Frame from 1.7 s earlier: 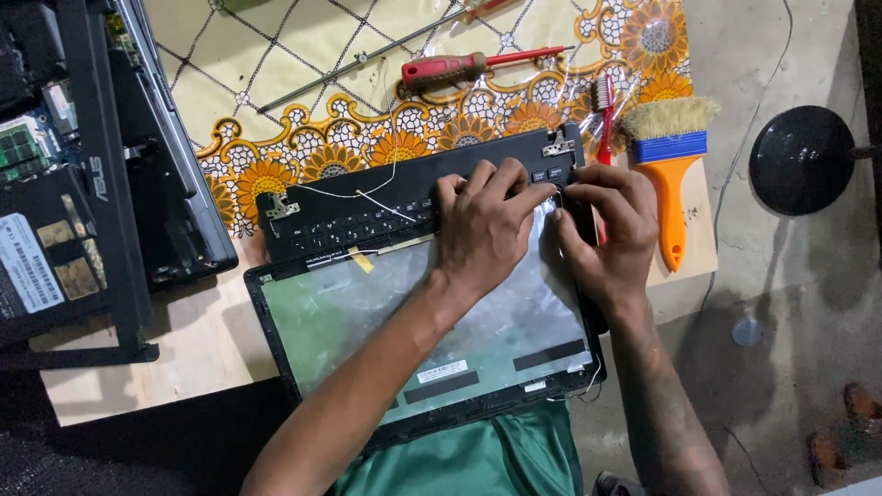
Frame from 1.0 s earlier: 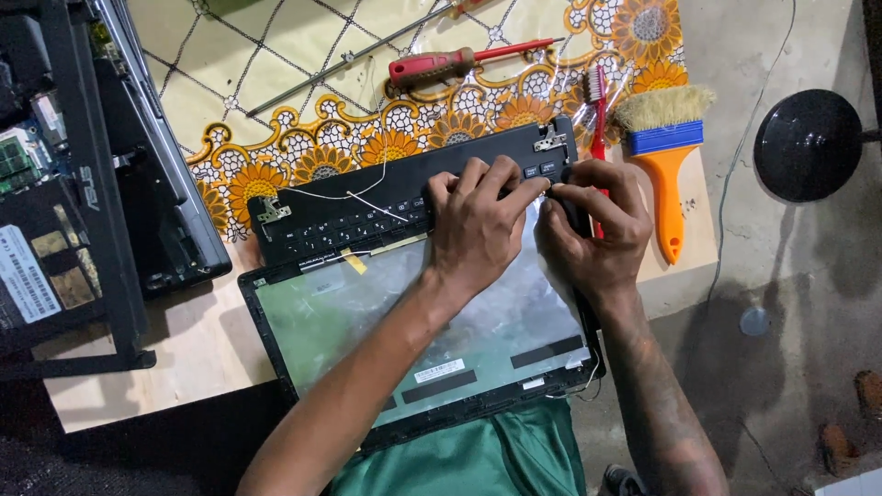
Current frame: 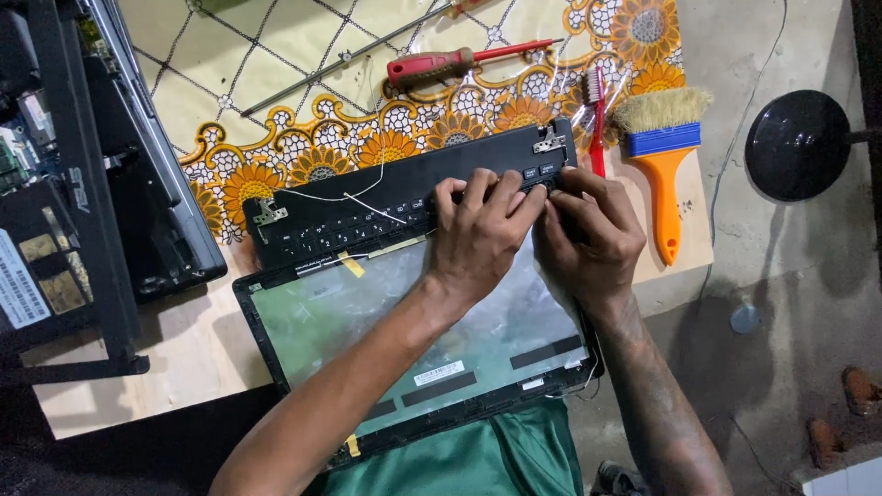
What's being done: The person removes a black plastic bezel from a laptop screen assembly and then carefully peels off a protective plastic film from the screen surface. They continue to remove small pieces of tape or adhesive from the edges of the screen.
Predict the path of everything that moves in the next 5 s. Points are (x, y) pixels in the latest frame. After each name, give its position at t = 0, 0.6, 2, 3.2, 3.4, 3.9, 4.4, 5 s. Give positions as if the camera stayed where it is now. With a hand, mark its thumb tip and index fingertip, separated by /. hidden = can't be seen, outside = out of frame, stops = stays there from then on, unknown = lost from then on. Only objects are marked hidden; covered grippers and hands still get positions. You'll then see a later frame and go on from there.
left hand: (519, 193)/(539, 192) (514, 191)/(539, 190) (524, 205)/(542, 187) (533, 212)/(544, 189) (534, 211)/(546, 188) (528, 209)/(544, 186) stops
right hand: (543, 200)/(550, 193) (545, 212)/(559, 199) (563, 202)/(568, 192) (556, 207)/(557, 202) (556, 208)/(555, 204) (545, 205)/(544, 203) (556, 211)/(570, 187) (583, 231)/(580, 209)

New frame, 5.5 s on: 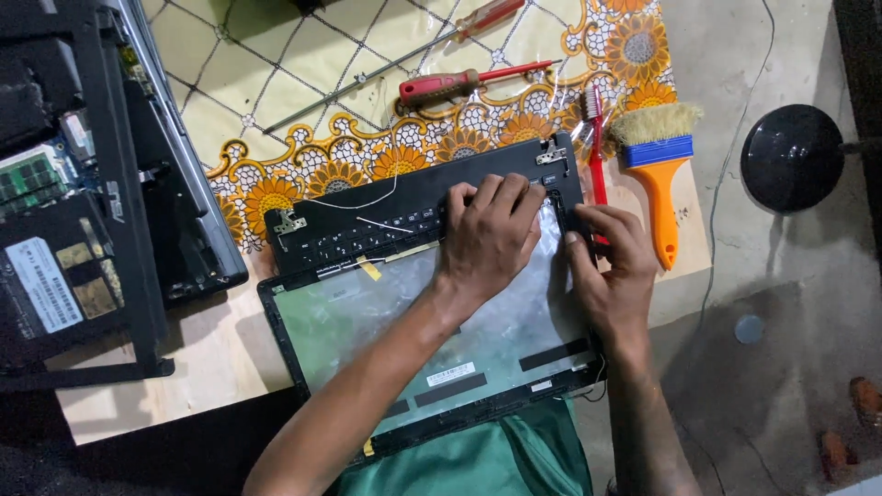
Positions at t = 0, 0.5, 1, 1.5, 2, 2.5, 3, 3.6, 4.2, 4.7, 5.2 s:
foil-lined black laptop lid: (431, 331) (432, 331) (425, 328) (420, 329) (419, 330) (421, 331) (420, 332) (411, 336) (404, 338) (411, 337) (426, 330)
left hand: (532, 211)/(541, 194) (390, 248)/(400, 227) (308, 303)/(303, 282) (315, 295)/(298, 272) (367, 261)/(359, 243) (363, 258)/(363, 248) (369, 255)/(363, 247) (276, 281)/(286, 264) (259, 329)/(229, 296) (272, 352)/(271, 326) (277, 344)/(285, 320)
right hand: (574, 234)/(580, 206) (562, 234)/(566, 200) (540, 236)/(543, 200) (424, 252)/(411, 229) (417, 232)/(412, 219) (413, 234)/(413, 225) (406, 238)/(409, 229) (404, 242)/(411, 230) (396, 251)/(411, 229) (400, 251)/(409, 231) (572, 283)/(603, 255)

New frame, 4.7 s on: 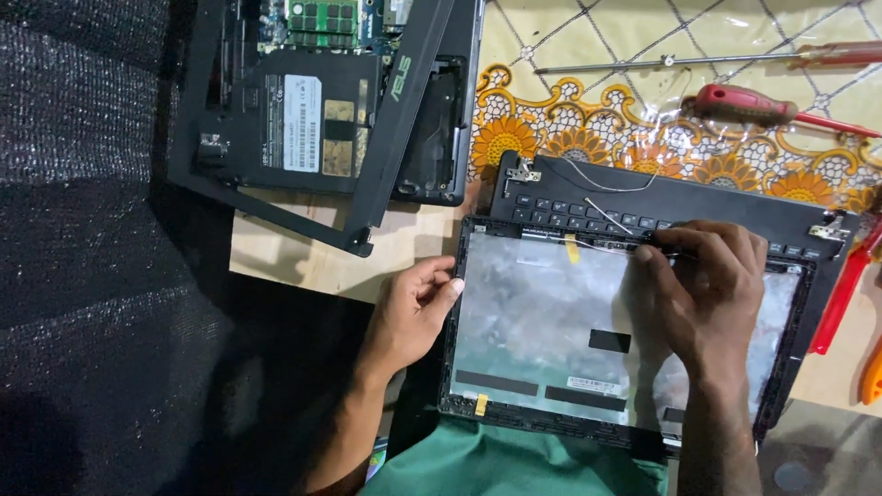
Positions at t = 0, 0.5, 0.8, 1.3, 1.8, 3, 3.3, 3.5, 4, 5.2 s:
foil-lined black laptop lid: (613, 340) (628, 342) (654, 354) (689, 339) outside (880, 156) (744, 207) (693, 242) (650, 274) (643, 266)
thin white and black antenna wires: (771, 463) (771, 463) (771, 463) (771, 463) (702, 329) (631, 402) (586, 375) (575, 376) (569, 381) (599, 364)
left hand: (459, 283)/(457, 258) (470, 279)/(476, 259) (487, 280)/(497, 265) (519, 264)/(549, 256) (554, 281)/(579, 270) (581, 405)/(632, 379) (547, 370)/(579, 351) (540, 381)/(568, 361) (528, 384)/(544, 371) (553, 370)/(560, 357)
right hand: (645, 253)/(660, 238) (791, 371)/(843, 360) (798, 413)/(816, 404) outside/(863, 454) outside outside outside/(876, 392) (864, 376)/(835, 356) (848, 359)/(812, 334) (864, 407)/(868, 409)

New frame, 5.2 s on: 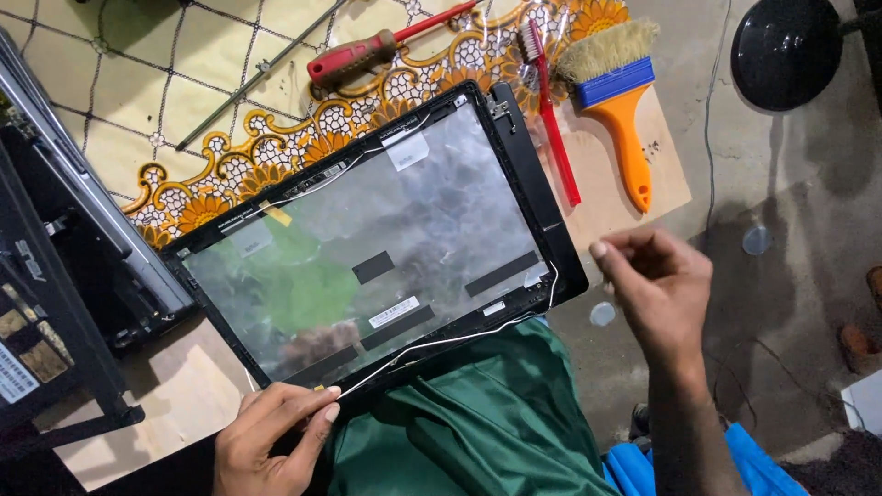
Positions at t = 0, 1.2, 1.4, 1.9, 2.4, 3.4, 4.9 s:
thin white and black antenna wires: (407, 350) (419, 358) (412, 365) (412, 363) (408, 345) (392, 331) (379, 326)
left hand: (334, 405)/(338, 388) (346, 397)/(367, 379) (359, 401)/(362, 379) (369, 399)/(371, 375) (362, 394)/(367, 391) (544, 322)/(541, 310) (512, 324)/(514, 313)
right hand: (593, 245)/(598, 243) (568, 284)/(564, 271) (573, 282)/(566, 269) (560, 277)/(563, 271) (557, 282)/(562, 272) (560, 279)/(564, 270) (563, 299)/(555, 301)

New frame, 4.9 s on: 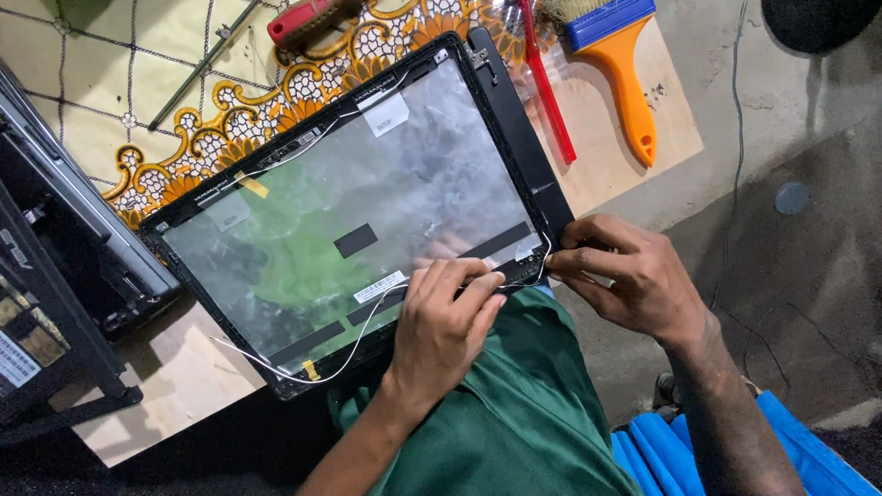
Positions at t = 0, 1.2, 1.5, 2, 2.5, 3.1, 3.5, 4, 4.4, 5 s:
thin white and black antenna wires: (379, 303) (374, 348) (363, 338) (372, 344) (368, 368) (365, 343) (354, 327) (348, 315) (369, 319) (375, 324)
left hand: (500, 293)/(501, 281) (319, 391)/(325, 362) (268, 393)/(278, 368) (280, 411)/(288, 398) (291, 424)/(293, 426) (268, 398)/(274, 400) (254, 397)/(250, 389) (454, 327)/(444, 290) (474, 275)/(477, 286) (480, 275)/(473, 286)
right hand: (553, 265)/(544, 266) (551, 280)/(539, 269) (551, 281)/(538, 268) (549, 281)/(536, 267) (519, 300)/(508, 282) (524, 288)/(512, 274) (528, 284)/(513, 269) (529, 286)/(516, 271) (522, 272)/(517, 267) (504, 272)/(504, 267)

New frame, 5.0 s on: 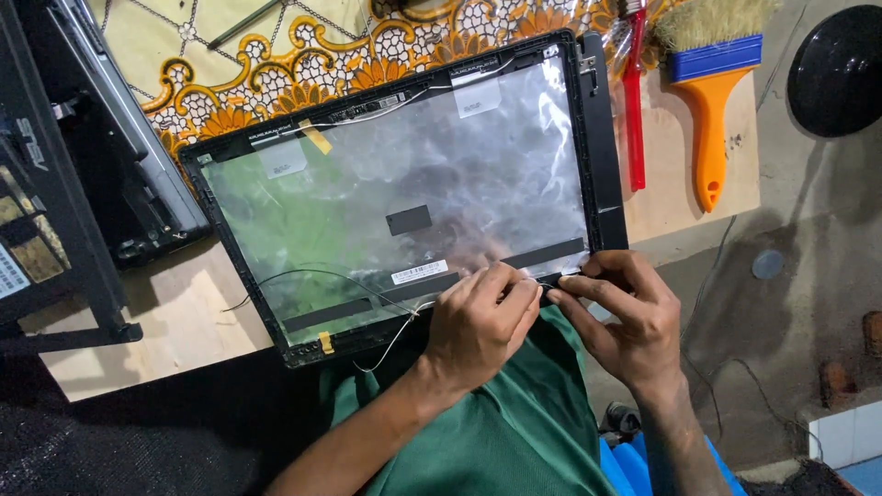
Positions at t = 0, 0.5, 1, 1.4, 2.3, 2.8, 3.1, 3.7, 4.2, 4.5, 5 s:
thin white and black antenna wires: (415, 311) (415, 312) (417, 318) (419, 324) (423, 328) (423, 328) (423, 329) (469, 314) (487, 307) (483, 308) (472, 306)
left hand: (535, 284)/(527, 293) (531, 288)/(530, 294) (520, 296)/(532, 288) (514, 296)/(529, 288) (528, 311)/(532, 292) (522, 310)/(530, 291) (523, 306)/(524, 293) (494, 311)/(501, 290) (501, 315)/(529, 286) (495, 316)/(516, 288) (458, 315)/(458, 306)
right hand: (559, 286)/(562, 282) (553, 279)/(558, 280) (552, 277)/(555, 274) (558, 277)/(556, 273) (548, 274)/(552, 266) (545, 274)/(552, 266) (545, 273)/(552, 267) (552, 271)/(554, 269) (549, 285)/(549, 276) stops

